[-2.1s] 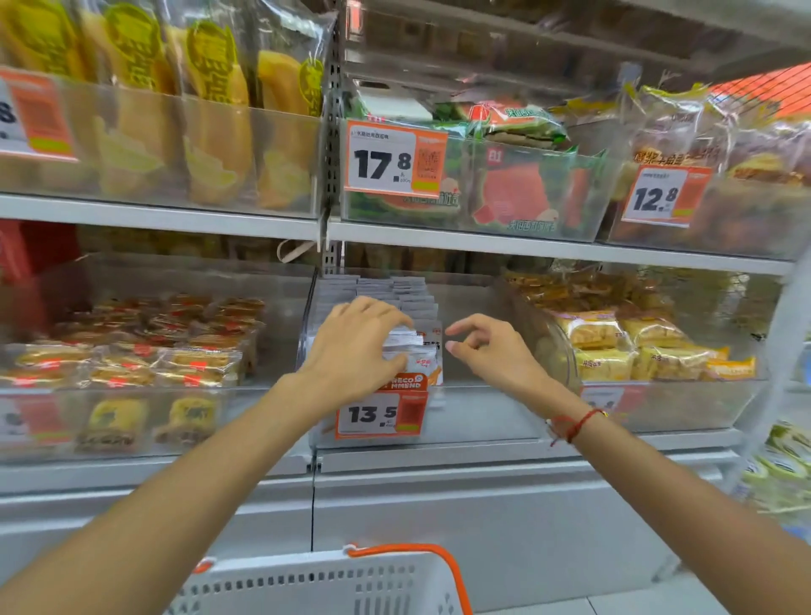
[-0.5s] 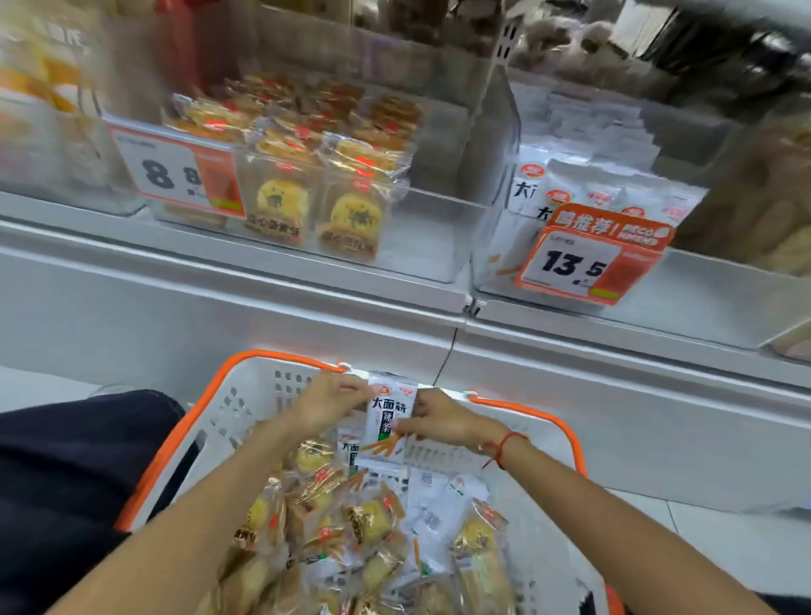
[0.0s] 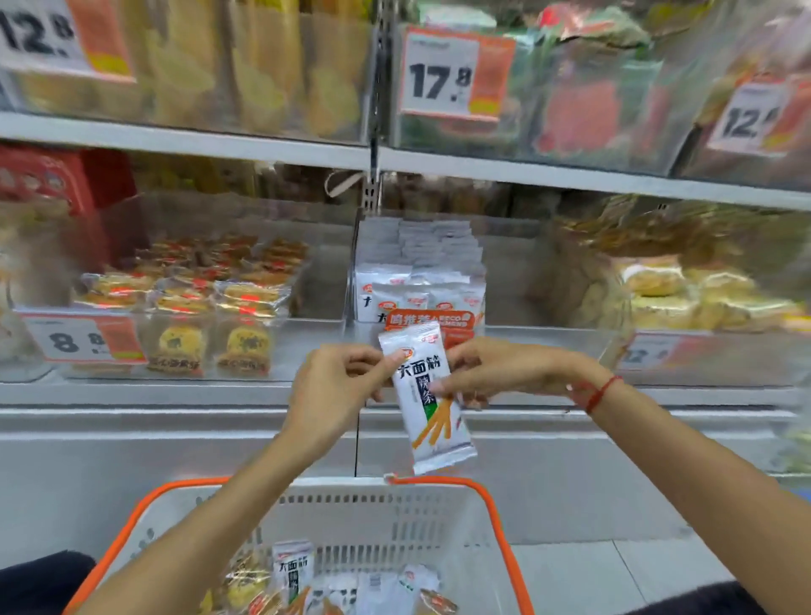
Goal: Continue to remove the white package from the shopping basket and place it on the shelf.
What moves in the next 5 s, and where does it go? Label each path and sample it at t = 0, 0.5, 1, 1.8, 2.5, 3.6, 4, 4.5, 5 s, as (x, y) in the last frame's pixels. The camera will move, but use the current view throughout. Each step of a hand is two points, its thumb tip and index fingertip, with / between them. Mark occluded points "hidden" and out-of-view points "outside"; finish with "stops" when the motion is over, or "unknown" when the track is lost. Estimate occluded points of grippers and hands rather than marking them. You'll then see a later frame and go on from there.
white snack packet: (426, 397) (525, 275) (470, 293) (472, 300) hidden hidden hidden hidden hidden
white snack packet: (294, 573) (294, 573) (294, 573) (294, 573) (294, 573) (300, 579) (349, 493) (442, 335) (503, 269)
left hand: (413, 347)/(402, 370) (461, 281)/(460, 260) (444, 276)/(441, 260) (440, 285)/(448, 256) (336, 470)/(341, 463) (286, 555)/(286, 556) (348, 482)/(352, 467) (411, 296)/(394, 280) (442, 273)/(453, 267)
right hand: (430, 385)/(426, 393) (522, 271)/(517, 279) (458, 326)/(467, 309) (492, 307)/(496, 287) (414, 487)/(409, 491) (306, 582)/(325, 583) (359, 482)/(358, 482) (448, 333)/(436, 334) (502, 278)/(498, 279)

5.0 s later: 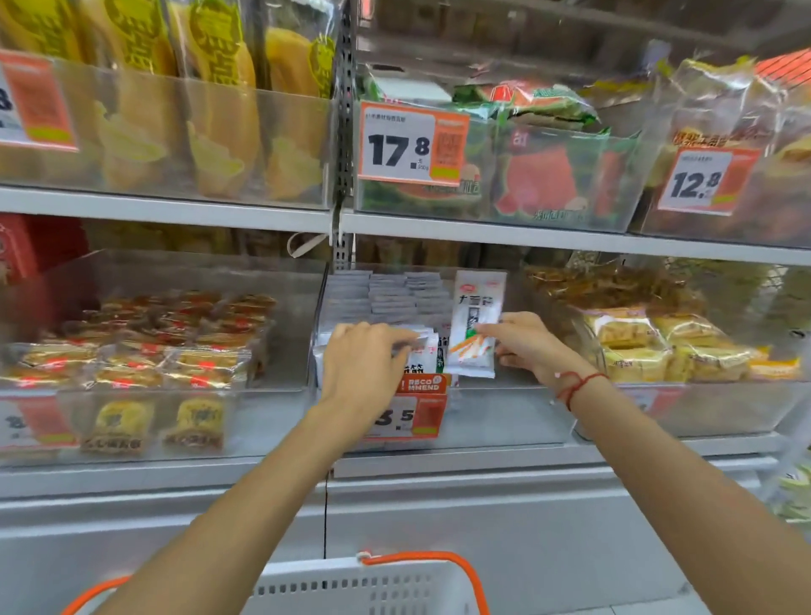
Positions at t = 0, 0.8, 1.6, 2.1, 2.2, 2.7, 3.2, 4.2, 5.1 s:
white snack packet: (475, 323) (449, 351) (452, 355) (457, 363) stops
white snack packet: hidden hidden hidden hidden outside outside outside (348, 564) (493, 330)
left hand: (412, 333)/(423, 325) (403, 340)/(416, 307) (417, 345)/(427, 317) (406, 420)/(423, 398) (387, 481)/(404, 468) outside outside (333, 569)/(346, 565) (447, 344)/(449, 335)
right hand: (474, 332)/(471, 333) (440, 385)/(442, 373) (446, 354)/(458, 349) (467, 446)/(464, 449) (447, 497)/(443, 501) outside outside (382, 525)/(380, 536) (500, 336)/(496, 340)

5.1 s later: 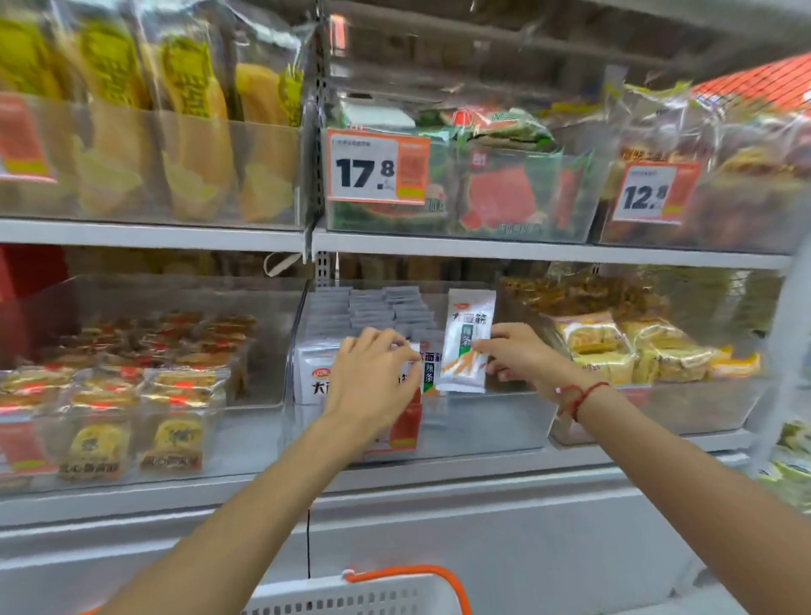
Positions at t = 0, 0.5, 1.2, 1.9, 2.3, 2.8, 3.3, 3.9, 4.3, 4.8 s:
white snack packet: (466, 340) (430, 360) (428, 369) (435, 384) stops
white snack packet: outside outside outside outside outside outside outside (345, 595) (350, 474) (487, 321)
left hand: (420, 355)/(423, 346) (405, 361)/(406, 365) (412, 362)/(412, 369) (380, 430)/(381, 422) outside outside outside outside (341, 495)/(345, 481) (381, 378)/(380, 350)
right hand: (473, 345)/(470, 350) (412, 387)/(422, 388) (425, 390)/(432, 382) (429, 452)/(425, 451) outside outside outside (326, 589)/outside (364, 489)/(354, 481) (479, 334)/(473, 326)

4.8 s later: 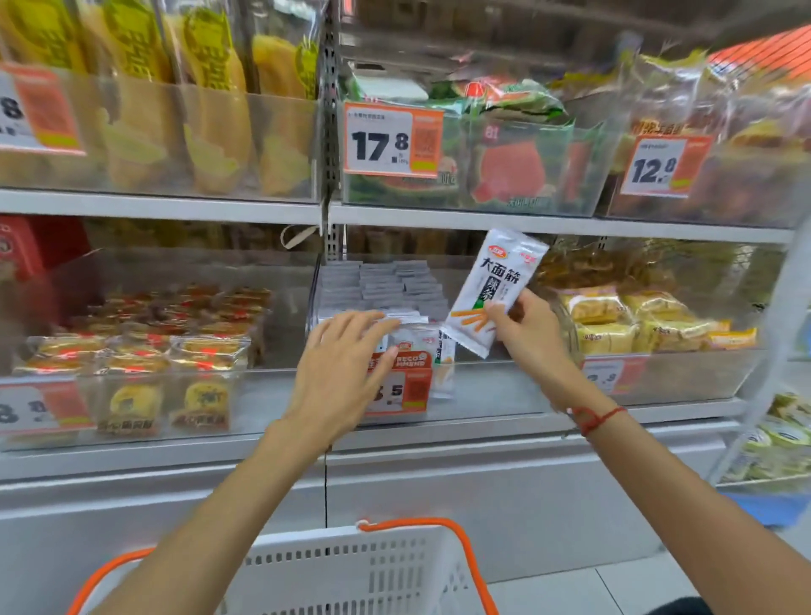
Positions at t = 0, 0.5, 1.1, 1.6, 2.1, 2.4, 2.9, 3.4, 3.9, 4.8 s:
white snack packet: (495, 292) (442, 339) (437, 342) (441, 345) (441, 345) hidden hidden hidden hidden hidden
white snack packet: hidden hidden hidden hidden outside outside outside outside (352, 533) (442, 328)
left hand: (395, 344)/(393, 319) (392, 347)/(381, 318) (390, 349)/(385, 313) (383, 384)/(393, 318) (329, 551)/(337, 502) outside/(303, 609) outside outside (339, 515)/(337, 504) (374, 340)/(366, 313)
right hand: (487, 304)/(482, 297) (431, 366)/(438, 357) (432, 363)/(438, 352) (469, 344)/(475, 335) (400, 529)/(400, 516) outside outside outside (355, 519)/(357, 518) (442, 337)/(445, 332)

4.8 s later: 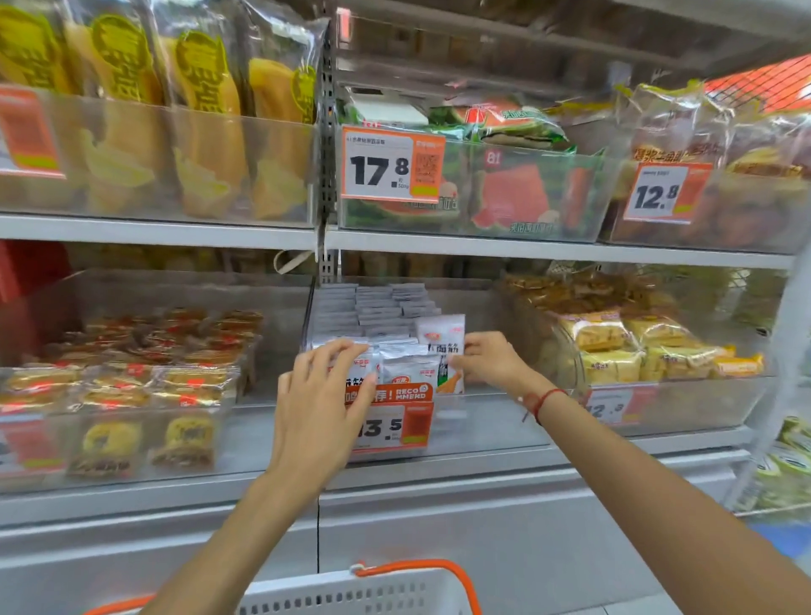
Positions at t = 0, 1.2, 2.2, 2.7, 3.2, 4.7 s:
white snack packet: (442, 355) (444, 392) hidden hidden hidden hidden
white snack packet: outside outside outside outside (334, 505) (436, 381)
left hand: (371, 371)/(363, 341) (293, 549)/(302, 524) outside outside (328, 545)/(324, 537) (384, 358)/(412, 323)
right hand: (442, 364)/(445, 359) (400, 563)/(389, 566) outside outside (372, 504)/(364, 426) (433, 391)/(438, 385)

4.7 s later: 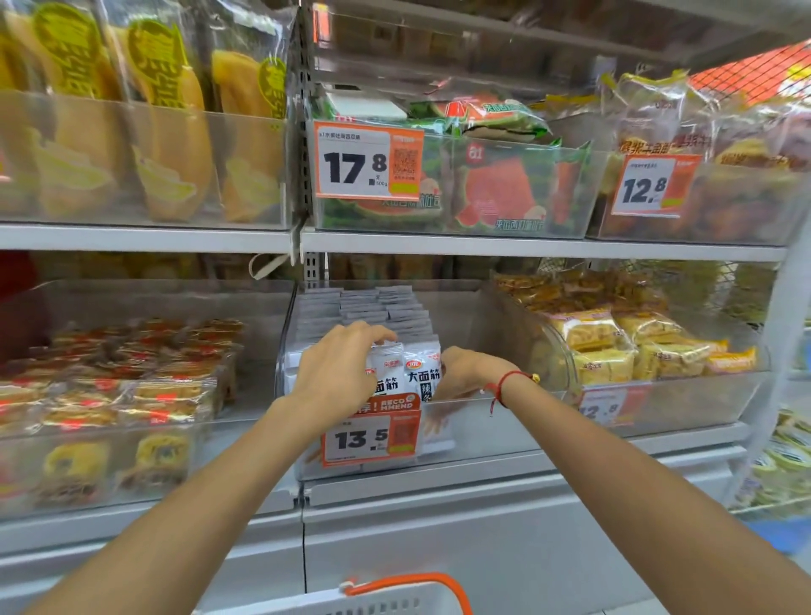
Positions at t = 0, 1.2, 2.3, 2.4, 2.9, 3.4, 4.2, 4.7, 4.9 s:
white snack packet: outside outside outside outside (302, 558) (448, 331) (437, 402) stops
left hand: (368, 365)/(397, 327) outside outside outside (348, 547)/(344, 548) (437, 325)/(430, 302) (438, 336)/(409, 359) (437, 347)/(425, 329) (397, 418)/(402, 409)
right hand: (422, 397)/(427, 390) outside outside outside (330, 479)/(323, 529) (454, 319)/(441, 321) (439, 391)/(443, 391) (469, 373)/(466, 367) (445, 442)/(439, 437)

